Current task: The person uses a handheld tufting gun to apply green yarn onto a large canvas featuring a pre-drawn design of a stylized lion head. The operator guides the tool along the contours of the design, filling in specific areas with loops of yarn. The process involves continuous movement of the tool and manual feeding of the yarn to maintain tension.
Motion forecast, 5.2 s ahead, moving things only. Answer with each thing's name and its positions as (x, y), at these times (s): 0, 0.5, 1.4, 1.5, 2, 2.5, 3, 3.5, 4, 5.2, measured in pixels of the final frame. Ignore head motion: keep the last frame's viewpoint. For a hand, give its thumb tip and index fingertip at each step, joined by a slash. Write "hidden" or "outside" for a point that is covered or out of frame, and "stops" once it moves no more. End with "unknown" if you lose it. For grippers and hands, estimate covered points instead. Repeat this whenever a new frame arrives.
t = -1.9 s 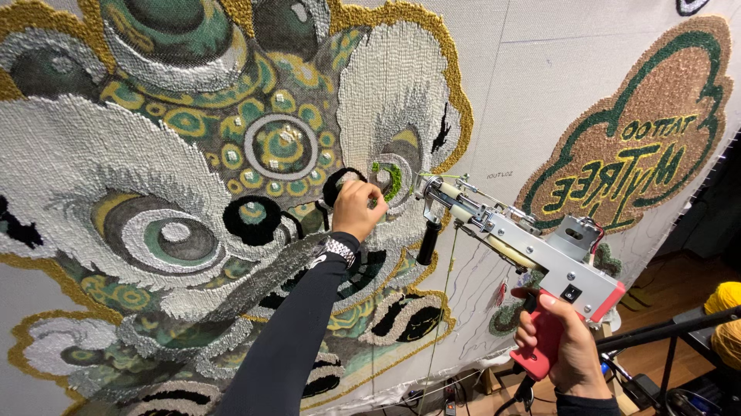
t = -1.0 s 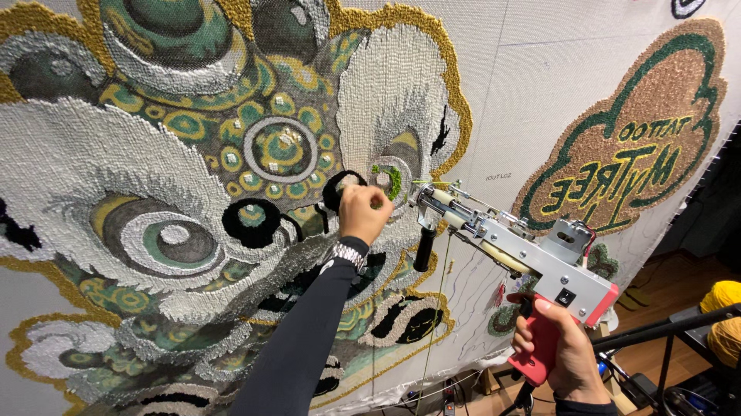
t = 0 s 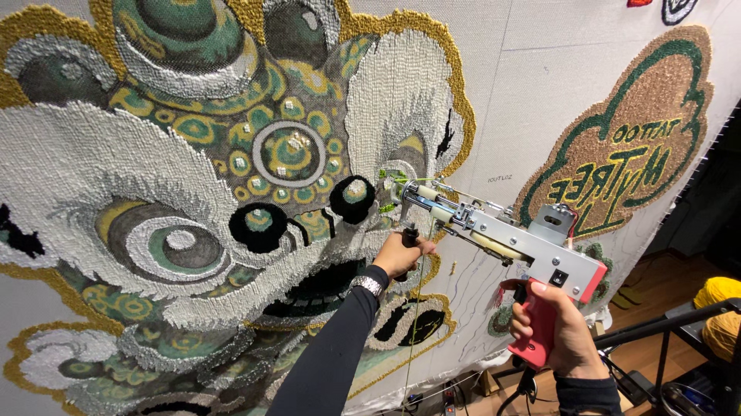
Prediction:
silver and red tufting gun: (519, 240) (515, 235) (462, 223) (464, 225) (470, 224) (473, 223) (483, 229) (523, 238) (514, 237) (469, 221)
green yarn strand: (420, 272) (417, 268) (403, 260) (403, 260) (402, 258) (403, 258) (407, 261) (430, 269) (424, 273) (409, 256)
left hand: (432, 246)/(432, 252) (431, 242)/(424, 248) (403, 214)/(400, 216) (399, 212)/(396, 216) (396, 207)/(390, 221) (398, 204)/(392, 222) (410, 213)/(406, 215) (442, 231)/(440, 236) (435, 233)/(435, 235) (405, 214)/(404, 214)
right hand: (538, 286)/(528, 302) (530, 277)/(526, 295) (457, 260)/(464, 274) (456, 260)/(461, 273) (462, 257)/(457, 270) (464, 256)/(459, 268) (475, 263)/(469, 268) (533, 285)/(508, 285) (525, 280)/(519, 292) (462, 259)/(465, 276)

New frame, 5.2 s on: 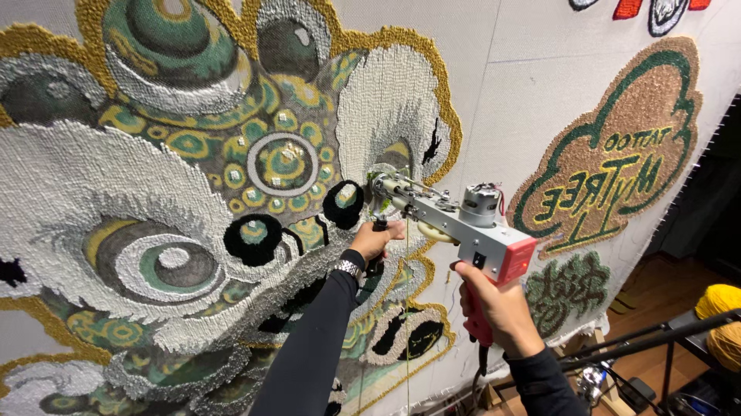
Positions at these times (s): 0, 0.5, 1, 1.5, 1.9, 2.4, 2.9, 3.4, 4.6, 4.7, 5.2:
silver and red tufting gun: (465, 230) (468, 234) (473, 234) (503, 240) (529, 249) (517, 243) (521, 246) (533, 279) (530, 297) (532, 299) (535, 305)
green yarn strand: (408, 268) (404, 265) (406, 265) (426, 274) (428, 282) (424, 283) (426, 284) (437, 282) (448, 288) (449, 290) (451, 295)
left hand: (402, 226)/(400, 226) (396, 217)/(393, 222) (399, 216)/(397, 219) (430, 237)/(427, 232) (445, 245)/(441, 248) (436, 240)/(435, 242) (437, 245)/(434, 248) (394, 219)/(404, 217) (389, 234)/(397, 236) (387, 233)/(394, 236) (391, 234)/(410, 238)
right hand: (462, 268)/(466, 285) (461, 265)/(456, 277) (465, 265)/(464, 276) (513, 281)/(490, 281) (542, 290)/(512, 290) (533, 284)/(506, 289) (540, 287)/(523, 296) (567, 327)/(528, 322) (567, 352)/(540, 345) (570, 354)/(543, 347) (573, 359)/(541, 349)

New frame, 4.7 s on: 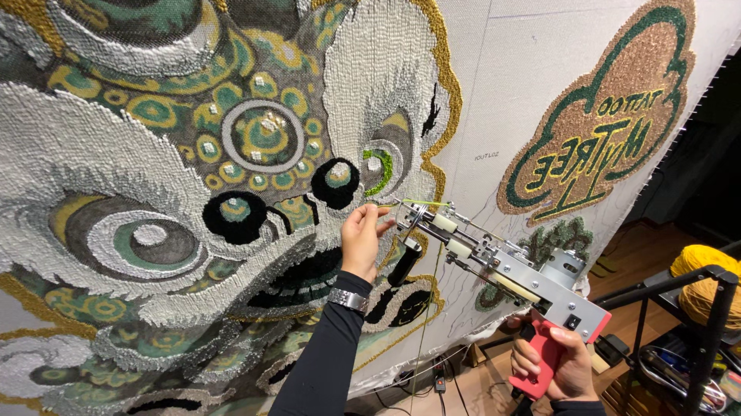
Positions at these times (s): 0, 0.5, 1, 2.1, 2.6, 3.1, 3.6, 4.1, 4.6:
silver and red tufting gun: (521, 275) (524, 281) (522, 283) (530, 264) (521, 222) (510, 213) (505, 211) (485, 203) (453, 208)
green yarn strand: (437, 266) (438, 272) (425, 280) (441, 268) (425, 258) (410, 255) (409, 254) (402, 248) (387, 244)
left hand: (371, 207)/(379, 210) (375, 208)/(395, 212) (408, 237)/(421, 245) (403, 243)/(426, 256) (417, 230)/(407, 240) (406, 223)/(395, 242) (404, 220)/(395, 238) (391, 212)/(382, 229) (372, 201)/(364, 214)
right hand: (557, 330)/(530, 323) (560, 334)/(528, 325) (558, 333)/(526, 325) (558, 315)/(528, 316) (545, 273)/(521, 276) (529, 264)/(510, 274) (524, 261)/(497, 262) (498, 252)/(482, 254) (451, 251)/(455, 268)

